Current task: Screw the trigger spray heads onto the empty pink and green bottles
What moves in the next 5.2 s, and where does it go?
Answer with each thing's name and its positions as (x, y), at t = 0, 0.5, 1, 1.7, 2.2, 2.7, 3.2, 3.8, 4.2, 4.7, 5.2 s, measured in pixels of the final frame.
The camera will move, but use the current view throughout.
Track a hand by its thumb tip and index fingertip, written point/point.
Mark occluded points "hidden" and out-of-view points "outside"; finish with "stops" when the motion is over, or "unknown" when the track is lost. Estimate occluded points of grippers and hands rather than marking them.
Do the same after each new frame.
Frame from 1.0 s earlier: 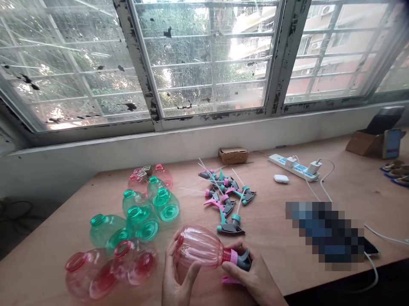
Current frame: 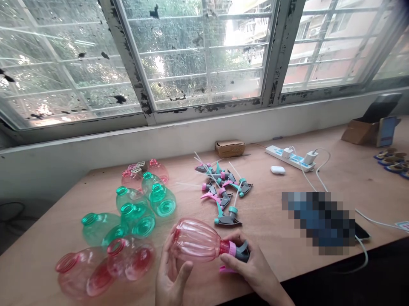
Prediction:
left hand: (189, 255)/(175, 231) (191, 253)/(178, 231) (194, 255)/(180, 232) (193, 256)/(176, 233) (200, 261)/(179, 233) (195, 255)/(179, 231) (198, 260)/(179, 233) (192, 258)/(178, 233) (196, 256)/(179, 234) stops
right hand: (222, 255)/(225, 247) (226, 248)/(227, 243) (228, 245)/(227, 240) (225, 249)/(226, 242) (228, 245)/(228, 240) (225, 249)/(227, 243) (227, 248)/(227, 242) (225, 251)/(226, 243) (226, 252)/(229, 250) (225, 257)/(225, 259) (223, 262)/(227, 251)

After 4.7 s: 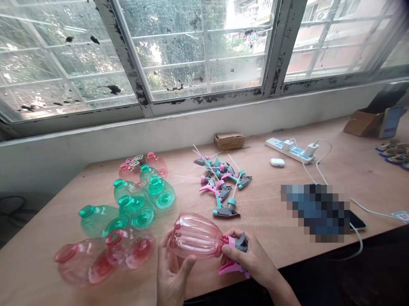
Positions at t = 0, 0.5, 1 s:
left hand: (192, 248)/(175, 227) (193, 247)/(176, 225) (188, 260)/(174, 228)
right hand: (222, 247)/(222, 248) (220, 252)/(225, 241) (220, 257)/(225, 241)

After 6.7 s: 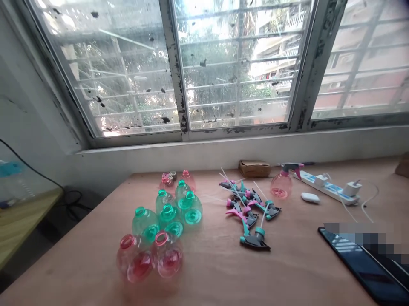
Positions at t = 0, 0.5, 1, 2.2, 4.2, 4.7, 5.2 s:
translucent pink bottle: (167, 254) (167, 254) (167, 254) (189, 245) (230, 257) (231, 258) (231, 262)
pink and grey spray head: (247, 217) (247, 217) (247, 217) (244, 235) (284, 263) stops

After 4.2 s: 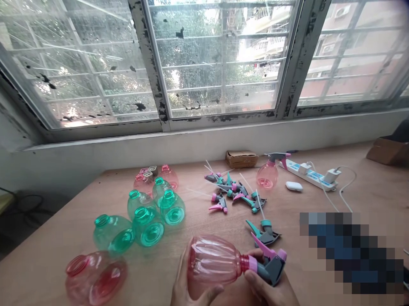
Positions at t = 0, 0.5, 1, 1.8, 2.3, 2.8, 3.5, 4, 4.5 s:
right hand: (244, 272)/(248, 260) (246, 265)/(246, 264) (248, 265)/(249, 268) (249, 265)/(248, 266) (247, 265)/(245, 261) stops

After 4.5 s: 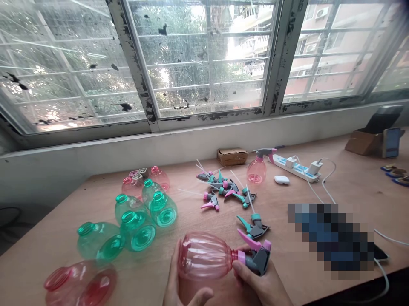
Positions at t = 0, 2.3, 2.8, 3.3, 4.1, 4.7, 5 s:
left hand: (206, 278)/(182, 243) (200, 272)/(185, 246) (198, 273)/(184, 243) (206, 283)/(184, 243) (209, 285)/(184, 246) (206, 282)/(186, 244) (205, 281)/(186, 245)
right hand: (234, 260)/(235, 258) (233, 264)/(235, 255) (233, 268)/(233, 257) (237, 271)/(235, 260) (238, 266)/(237, 261) (239, 263)/(239, 258) (241, 259)/(241, 255)

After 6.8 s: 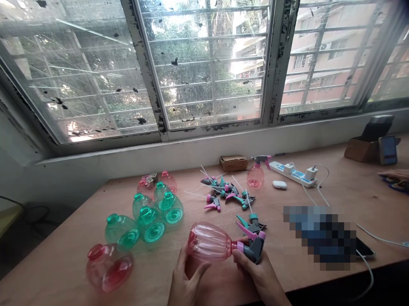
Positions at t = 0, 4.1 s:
left hand: (206, 260)/(195, 238) (200, 253)/(190, 239)

